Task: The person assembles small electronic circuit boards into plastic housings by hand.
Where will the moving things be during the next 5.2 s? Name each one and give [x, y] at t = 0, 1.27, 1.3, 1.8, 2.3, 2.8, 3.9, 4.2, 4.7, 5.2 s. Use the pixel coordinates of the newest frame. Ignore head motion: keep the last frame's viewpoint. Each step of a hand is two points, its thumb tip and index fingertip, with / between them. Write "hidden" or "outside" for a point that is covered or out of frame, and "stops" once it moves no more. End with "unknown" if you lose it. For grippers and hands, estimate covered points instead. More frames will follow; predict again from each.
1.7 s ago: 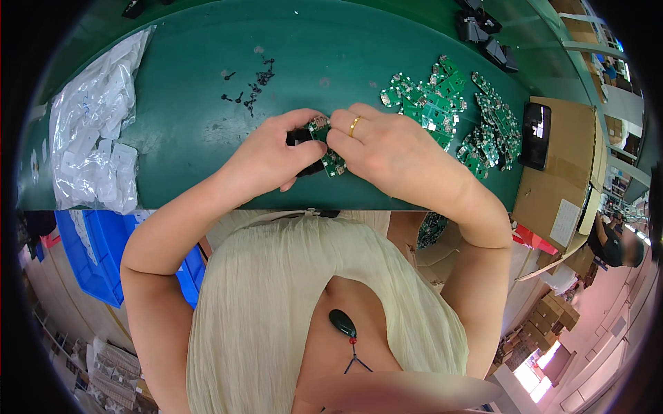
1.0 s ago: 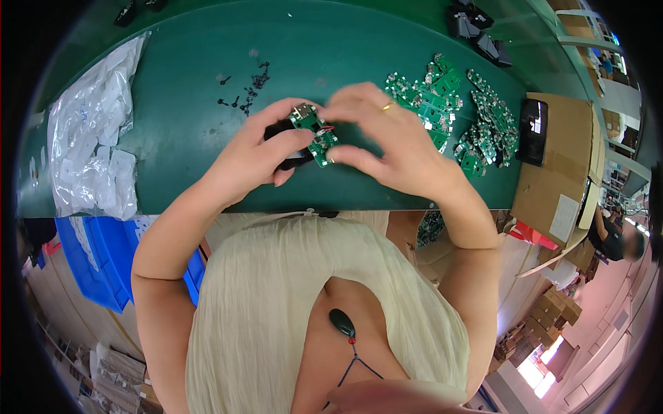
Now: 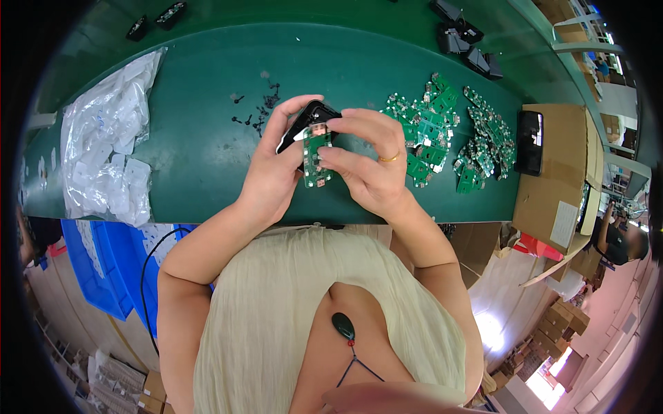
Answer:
black plastic housing: [309, 126] [277, 92] [273, 86] [235, 16] outside outside outside outside outside outside
green circuit board: [316, 154] hidden hidden [234, 19] outside outside outside outside outside outside
black housing with circuit board: [171, 14] [171, 14] [171, 14] [171, 14] [171, 14] [171, 14] [171, 14] [171, 14] [158, 10] [157, 12]
black housing with circuit board: [138, 28] [138, 28] [138, 28] [138, 28] [138, 28] [138, 28] [134, 42] [133, 33] [125, 36] [125, 36]
left hand: [316, 135]/[319, 99] [289, 91]/[288, 69] [286, 89]/[285, 68] [257, 33]/[254, 13] outside [180, 19]/[194, 5] [131, 44]/[149, 30] [141, 21]/[122, 15] [194, 16]/[192, 10] [297, 13]/[289, 2]
right hand: [322, 164]/[323, 151] [291, 106]/[294, 69] [288, 102]/[292, 67] [275, 37]/[268, 9] outside outside outside outside outside [314, 5]/outside

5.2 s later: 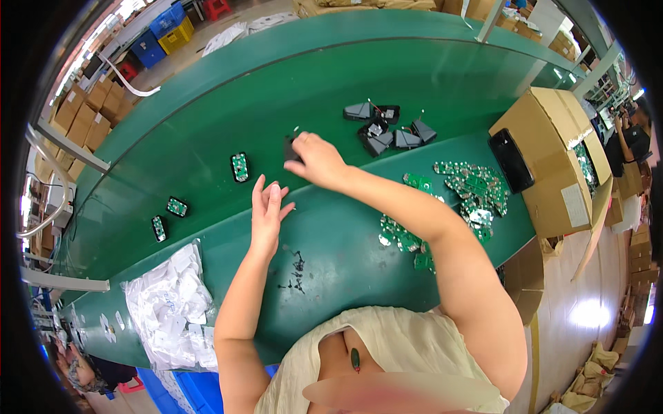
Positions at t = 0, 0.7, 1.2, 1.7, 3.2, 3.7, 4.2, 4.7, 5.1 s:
black plastic housing: [293, 150] [345, 287] [349, 282] [353, 278] [354, 296] [356, 300] [344, 312] [346, 313] [350, 309]
green circuit board: hidden hidden [409, 202] [370, 268] [365, 283] [367, 287] [361, 304] stops
left hand: [281, 187]/[270, 174] [348, 281]/[349, 272] [352, 276]/[351, 266] [354, 272]/[351, 257] [363, 283]/[363, 272] [366, 288]/[363, 275] [358, 303]/[359, 287] stops
right hand: [289, 167]/[299, 152] [383, 241]/[380, 228] [424, 190]/[421, 184] [388, 262]/[384, 253] [367, 276]/[366, 266] [365, 274]/[364, 271] [372, 294]/[368, 293] [378, 296]/[375, 291] [384, 298]/[374, 289]

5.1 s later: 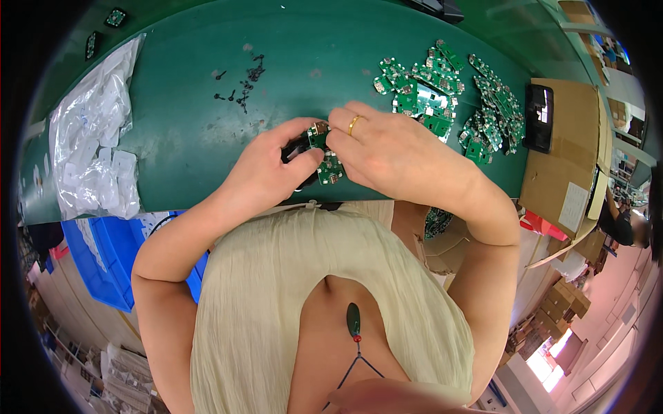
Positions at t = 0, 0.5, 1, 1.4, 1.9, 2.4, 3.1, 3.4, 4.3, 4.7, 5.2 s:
black plastic housing: [300, 158] [306, 151] [297, 148] [303, 149] [304, 143] [289, 146] [307, 112] [298, 115] [295, 116] [291, 105] [257, 3]
green circuit board: [325, 154] [326, 157] [324, 143] [328, 145] [324, 136] [319, 135] [303, 152] [313, 125] [295, 116] [290, 104] [256, 5]
left hand: [320, 152]/[321, 132] [328, 150]/[326, 131] [321, 140]/[327, 127] [325, 140]/[327, 126] [323, 134]/[326, 116] [311, 126]/[323, 108] [306, 118]/[313, 89] [297, 106]/[310, 85] [298, 113]/[298, 87] [295, 103]/[286, 72] [245, 6]/[244, 7]
right hand: [353, 160]/[345, 142] [353, 160]/[344, 144] [352, 149]/[345, 131] [351, 147]/[343, 131] [354, 149]/[342, 132] [334, 169]/[310, 103] [319, 152]/[322, 132] [333, 124]/[335, 114] [316, 129]/[314, 109] [307, 112]/[307, 64] [293, 14]/outside

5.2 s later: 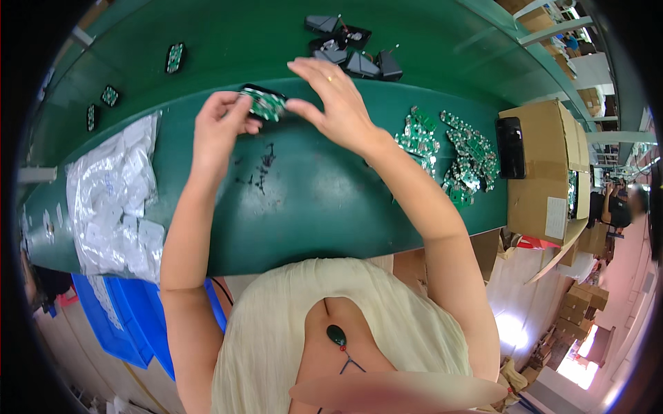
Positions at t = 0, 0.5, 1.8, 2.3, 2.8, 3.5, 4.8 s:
black plastic housing: [263, 101] [218, 55] [214, 64] stops
green circuit board: [263, 103] [218, 54] [213, 64] stops
black plastic housing: [322, 24] [341, 24] [327, 189] [336, 212] [333, 207] [325, 208] [314, 200]
left hand: [250, 99]/[248, 98] [217, 68]/[225, 70] [306, 184]/[313, 163] [312, 205]/[318, 176] [328, 206]/[325, 176] [323, 207]/[323, 176] [318, 191]/[319, 169]
right hand: [291, 107]/[294, 67] [345, 50]/[343, 37] [335, 201]/[331, 186] [340, 203]/[342, 196] [374, 147]/[381, 130] [334, 222]/[328, 212] [368, 196]/[372, 180]

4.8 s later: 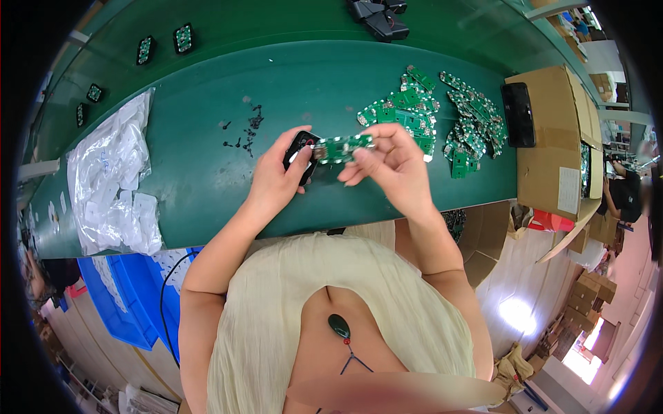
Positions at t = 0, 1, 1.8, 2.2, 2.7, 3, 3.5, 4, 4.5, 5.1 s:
black plastic housing: [301, 157] [314, 163] [306, 187] [302, 201] [306, 202] [308, 202] [313, 229] stops
green circuit board: [342, 149] [317, 148] [320, 172] [317, 186] [318, 188] [320, 188] [324, 216] stops
left hand: [309, 151]/[311, 130] [319, 163]/[316, 126] [316, 168]/[323, 168] [315, 182]/[319, 184] [315, 187]/[316, 186] [316, 188]/[312, 188] [319, 202]/[323, 216] [318, 199]/[324, 211] [319, 200]/[323, 211] [318, 206]/[329, 214]
right hand: [359, 151]/[363, 135] [331, 156]/[341, 140] [324, 158]/[325, 151] [328, 178]/[330, 174] [341, 190]/[335, 179] [342, 186]/[335, 180] [343, 206]/[336, 196] [340, 206]/[334, 197] [340, 207]/[336, 199] [340, 202]/[341, 198]

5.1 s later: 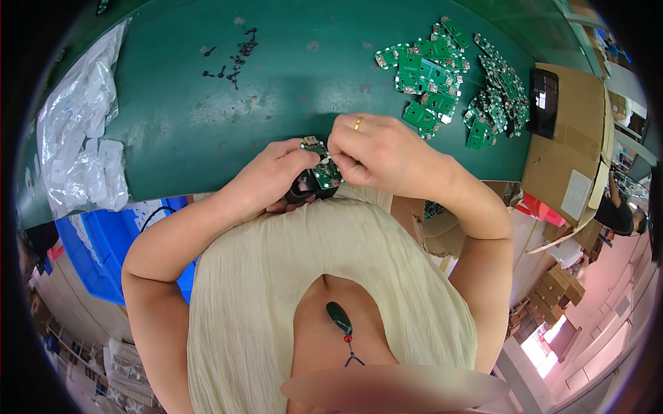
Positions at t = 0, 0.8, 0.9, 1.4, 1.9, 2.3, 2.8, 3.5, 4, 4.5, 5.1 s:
black plastic housing: [308, 183] [307, 192] [307, 193] [307, 192] [308, 199] [310, 170] [319, 127] [315, 104] [313, 103] [316, 107] [302, 102]
green circuit board: [322, 164] [324, 176] [324, 176] [324, 175] [322, 183] [324, 147] [306, 144] [320, 119] [311, 111] [316, 109] [301, 102]
left hand: [315, 156]/[326, 165] [322, 160]/[329, 170] [321, 162]/[330, 170] [321, 161]/[326, 175] [321, 167]/[327, 181] [315, 125]/[329, 137] [309, 107]/[321, 95] [303, 90]/[324, 68] [291, 88]/[311, 72] [295, 90]/[312, 69] [296, 94]/[305, 66]
right hand: [342, 153]/[346, 150] [343, 162]/[340, 154] [344, 162]/[346, 156] [345, 166]/[343, 157] [339, 174]/[338, 166] [337, 182]/[303, 110] [315, 187]/[310, 133] [327, 120]/[332, 113] [330, 121]/[323, 110] [337, 122]/[332, 106] [326, 108]/[324, 78]

